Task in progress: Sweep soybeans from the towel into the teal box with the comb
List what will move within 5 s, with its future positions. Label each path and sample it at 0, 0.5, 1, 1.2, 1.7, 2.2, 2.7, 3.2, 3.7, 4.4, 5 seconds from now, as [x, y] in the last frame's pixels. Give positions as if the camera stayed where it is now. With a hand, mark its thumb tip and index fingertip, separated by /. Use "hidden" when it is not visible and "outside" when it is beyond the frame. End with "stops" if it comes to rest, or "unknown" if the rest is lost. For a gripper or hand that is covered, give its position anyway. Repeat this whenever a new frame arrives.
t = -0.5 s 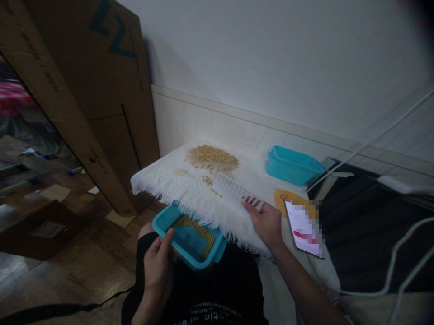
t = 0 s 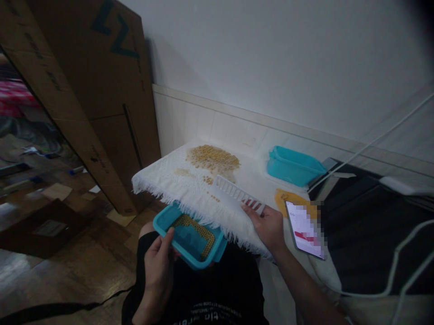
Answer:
white wide-tooth comb: [237, 197] [230, 205] [235, 189] [236, 188] [234, 188] [236, 189] [230, 193] [230, 196] [225, 195] [229, 183] [223, 185]
right hand: [244, 205]/[243, 204] [240, 215]/[238, 215] [243, 197]/[242, 199] [243, 196]/[243, 198] [240, 196]/[239, 199] [241, 198]/[241, 201] [238, 202]/[237, 206] [238, 205]/[236, 207] [232, 203]/[230, 206] [236, 190]/[236, 192] [230, 191]/[230, 194]

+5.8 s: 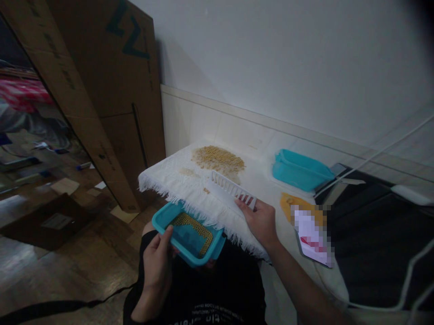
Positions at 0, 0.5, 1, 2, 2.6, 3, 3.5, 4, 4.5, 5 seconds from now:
white wide-tooth comb: [230, 191] [228, 193] [222, 199] [224, 179] [219, 189] [213, 191] [232, 184] [232, 181] [234, 184] [234, 187]
right hand: [238, 200]/[237, 202] [236, 203]/[234, 205] [233, 204]/[230, 204] [231, 184]/[232, 191] [226, 194]/[226, 196] [221, 195]/[220, 198] [238, 192]/[237, 194] [240, 188]/[240, 190] [240, 191]/[240, 193] [242, 195]/[241, 196]

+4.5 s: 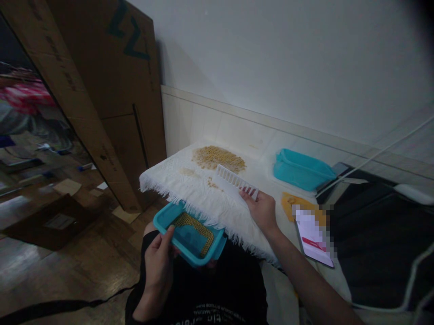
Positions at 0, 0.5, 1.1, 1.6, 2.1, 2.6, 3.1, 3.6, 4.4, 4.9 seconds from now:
white wide-tooth comb: [235, 184] [235, 187] [236, 191] [232, 189] [227, 190] [222, 188] [217, 191] [212, 199] [232, 178] [240, 164]
right hand: [241, 191]/[241, 193] [243, 195]/[242, 196] [244, 200]/[243, 200] [239, 198]/[238, 200] [232, 196]/[232, 200] [228, 196]/[227, 197] [224, 200]/[222, 202] [220, 207]/[218, 209] [237, 180]/[239, 180] [244, 166]/[246, 164]

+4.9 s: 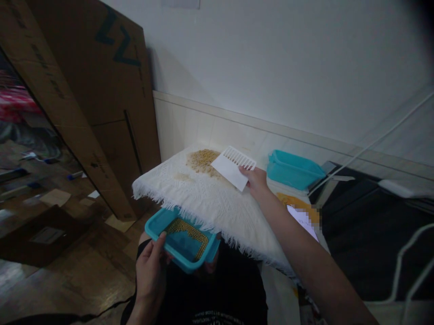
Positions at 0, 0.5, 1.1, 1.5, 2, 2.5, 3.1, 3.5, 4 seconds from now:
white wide-tooth comb: [233, 167] [215, 168] [236, 173] [251, 167] [240, 170] [236, 169] [230, 170] [226, 170] [225, 172]
right hand: [238, 169]/[239, 167] [219, 171]/[220, 168] [241, 174]/[243, 173] [251, 169]/[251, 172] [245, 171]/[246, 174] [243, 170]/[243, 175] [237, 172]/[238, 177] [232, 175]/[234, 181] [231, 176]/[233, 183]

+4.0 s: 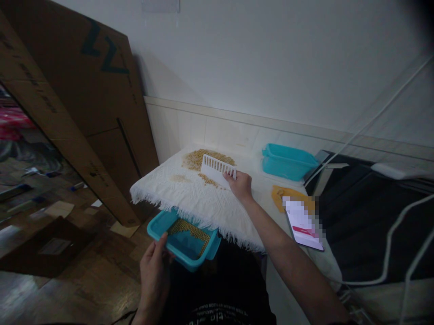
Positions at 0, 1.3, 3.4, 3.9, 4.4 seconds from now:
white wide-tooth comb: [218, 171] [215, 172] [242, 172] [249, 186] [244, 189]
right hand: [225, 174]/[228, 180] [222, 175]/[226, 181] [250, 172]/[250, 175] [253, 192]/[253, 201] [248, 195]/[250, 202]

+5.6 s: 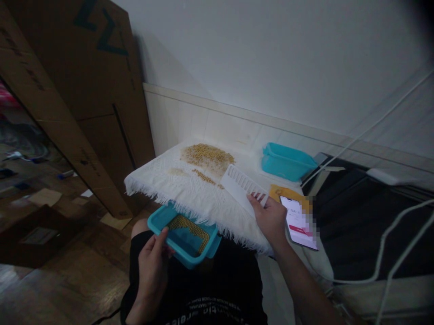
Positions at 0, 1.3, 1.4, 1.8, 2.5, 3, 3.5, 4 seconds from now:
white wide-tooth comb: [243, 189] [240, 186] [242, 186] [239, 188] [231, 190] [233, 194] [238, 203] [233, 204]
right hand: [250, 195]/[250, 199] [248, 191]/[250, 200] [248, 192]/[250, 199] [247, 194]/[247, 201] [240, 196]/[240, 201] [243, 199]/[243, 203] [246, 211]/[245, 212] [240, 213]/[239, 214]

